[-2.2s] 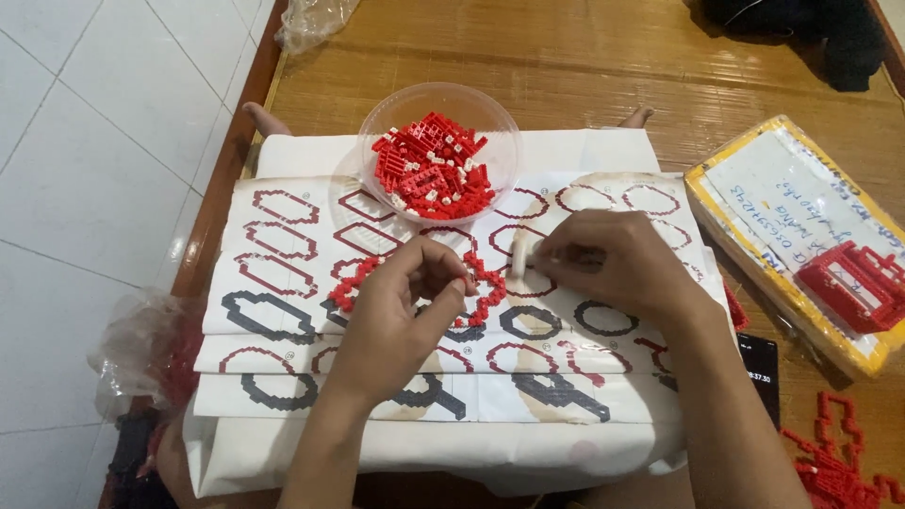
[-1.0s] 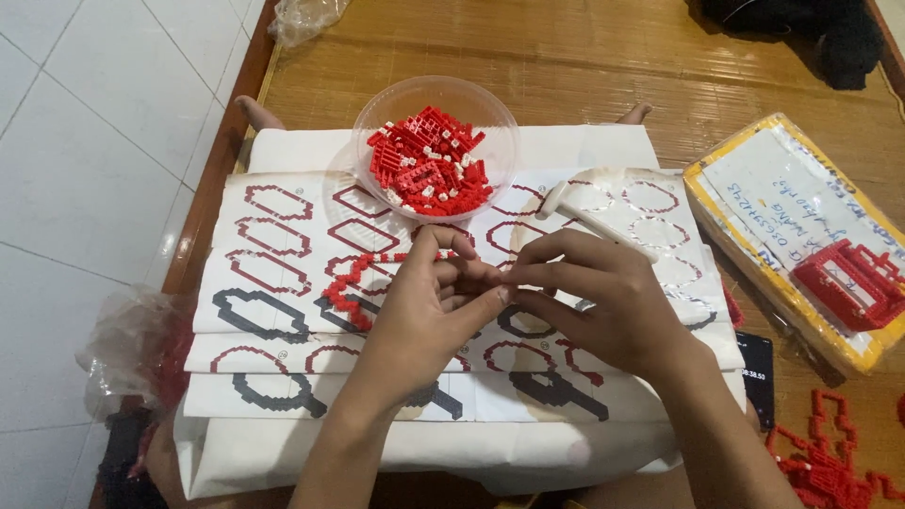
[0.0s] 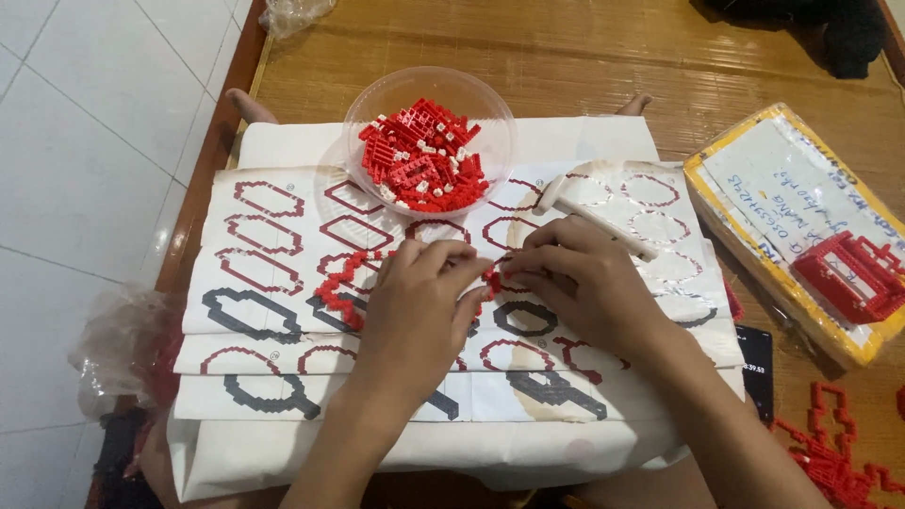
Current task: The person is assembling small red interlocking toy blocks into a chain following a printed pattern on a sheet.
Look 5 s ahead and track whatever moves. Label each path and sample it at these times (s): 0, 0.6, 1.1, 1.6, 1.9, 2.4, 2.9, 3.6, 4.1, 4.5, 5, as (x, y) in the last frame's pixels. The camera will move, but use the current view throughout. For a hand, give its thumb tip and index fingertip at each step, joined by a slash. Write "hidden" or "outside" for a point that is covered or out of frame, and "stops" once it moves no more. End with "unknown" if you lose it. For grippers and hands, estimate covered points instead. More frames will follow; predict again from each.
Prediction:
red and white block ring: (407, 287) (408, 288) (407, 287) (405, 293) (405, 298) (410, 295) (408, 297) (407, 306) (447, 314) (440, 313) (421, 271)
small white toy hammer: (591, 215) (591, 215) (591, 215) (591, 215) (585, 203) (541, 284) (544, 280) (508, 253) (427, 293) (518, 257) (557, 204)
left hand: (483, 291)/(491, 261) (486, 288)/(489, 267) (483, 288)/(488, 267) (470, 291)/(484, 276) (480, 299)/(485, 268) (475, 310)/(471, 264) (473, 311)/(470, 259) (390, 347)/(372, 251) (436, 355)/(404, 245) (423, 359)/(400, 253) (399, 316)/(375, 206)
right hand: (515, 275)/(507, 265) (514, 282)/(504, 272) (512, 281)/(509, 275) (508, 278)/(507, 282) (591, 216)/(583, 197) (551, 277)/(528, 275) (561, 275)/(533, 272) (530, 261)/(503, 247) (481, 283)/(439, 273) (547, 257)/(522, 233) (512, 269)/(504, 243)

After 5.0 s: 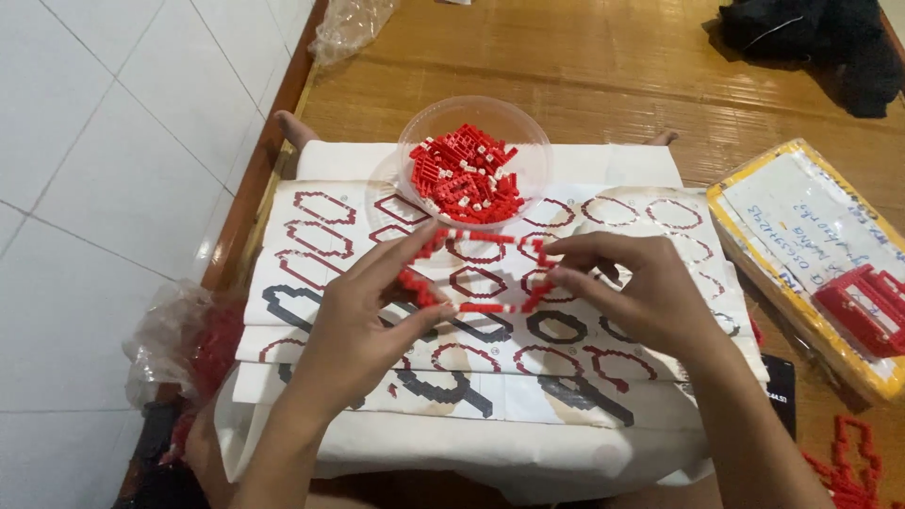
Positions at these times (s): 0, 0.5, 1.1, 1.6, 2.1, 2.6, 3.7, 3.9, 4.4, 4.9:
red and white block ring: (478, 271) (534, 146) (519, 142) (671, 137) (609, 190) (595, 190) (604, 176) stops
small clump of red blocks: hidden hidden hidden hidden hidden hidden hidden hidden (459, 157) (494, 142)
left hand: (453, 313)/(438, 215) (460, 150)/(469, 106) (436, 138)/(434, 123) (387, 115)/(405, 120) (373, 120)/(385, 116) (297, 156)/(300, 164) (405, 262)/(402, 222) (429, 173)/(432, 142) (448, 158)/(451, 151) (491, 140)/(497, 130)
right hand: (551, 278)/(543, 254) (622, 135)/(619, 128) (611, 153)/(613, 127) (760, 131)/(756, 124) (672, 166)/(684, 172) (656, 164)/(664, 177) (506, 248)/(511, 222) (518, 175)/(510, 170) (473, 182)/(464, 157) (514, 161)/(513, 137)

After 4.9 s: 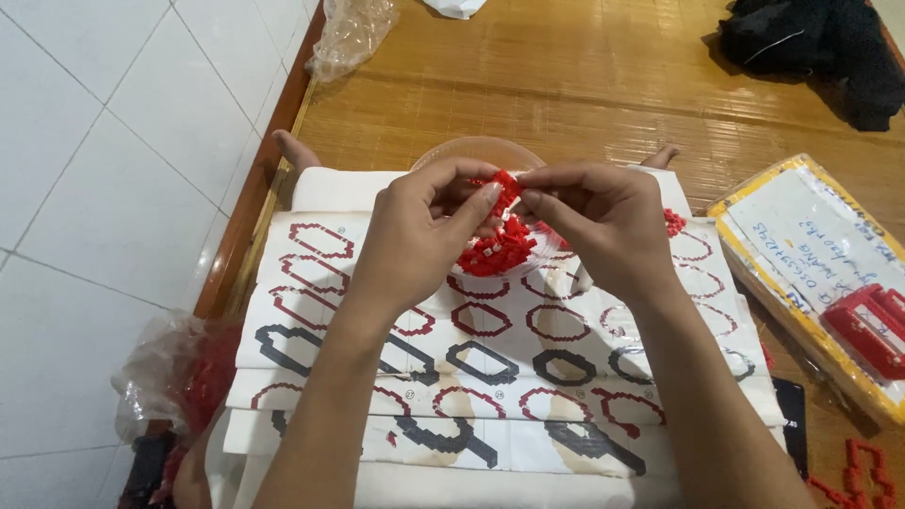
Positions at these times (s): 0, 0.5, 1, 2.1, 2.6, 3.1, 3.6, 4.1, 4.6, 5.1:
small clump of red blocks: (501, 187) (511, 198) (498, 190) (493, 186) (488, 199) (489, 207) (499, 212) (479, 196) (490, 206) (501, 217)
left hand: (498, 190)/(504, 176) (513, 203)/(521, 199) (496, 207)/(499, 179) (483, 187)/(477, 186) (496, 200)/(492, 192) (502, 209)/(495, 208) (512, 214)/(501, 220) (473, 192)/(482, 188) (505, 219)/(495, 192) (506, 215)/(504, 209)
right hand: (521, 204)/(519, 179) (521, 202)/(526, 180) (507, 206)/(499, 185) (501, 222)/(510, 186) (512, 223)/(511, 179) (510, 227)/(505, 204) (511, 224)/(509, 207) (518, 203)/(509, 175) (507, 222)/(505, 204) (498, 234)/(505, 220)

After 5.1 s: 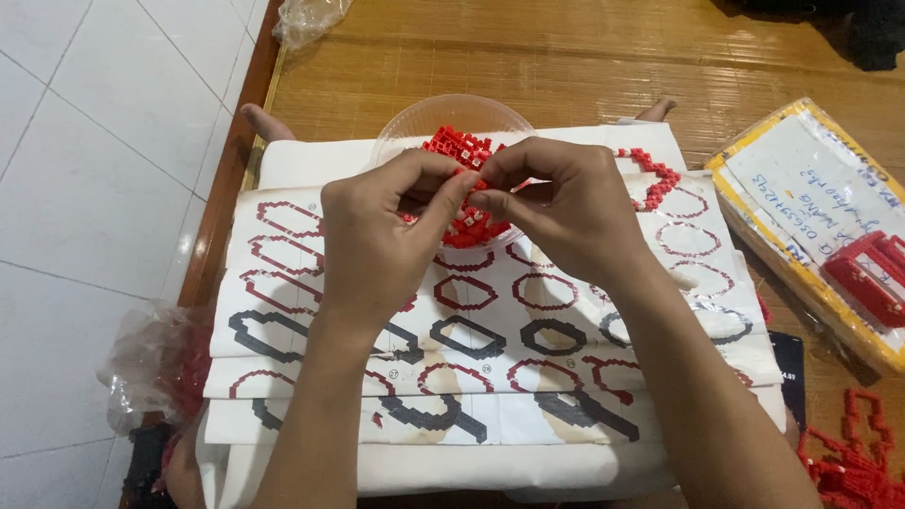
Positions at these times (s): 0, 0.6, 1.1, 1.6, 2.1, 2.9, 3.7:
small clump of red blocks: (472, 181) (465, 174) (466, 168) (464, 173) (464, 177) (461, 171) (435, 155)
left hand: (474, 178)/(473, 172) (465, 164)/(459, 167) (459, 158)/(450, 170) (452, 152)/(445, 158) (468, 174)/(458, 171) (467, 179)/(462, 164) (443, 166)/(442, 154)
right hand: (473, 200)/(479, 185) (469, 195)/(476, 169) (484, 181)/(474, 170) (465, 188)/(476, 182) (466, 195)/(471, 186) (480, 189)/(483, 177) (481, 191)/(475, 177)

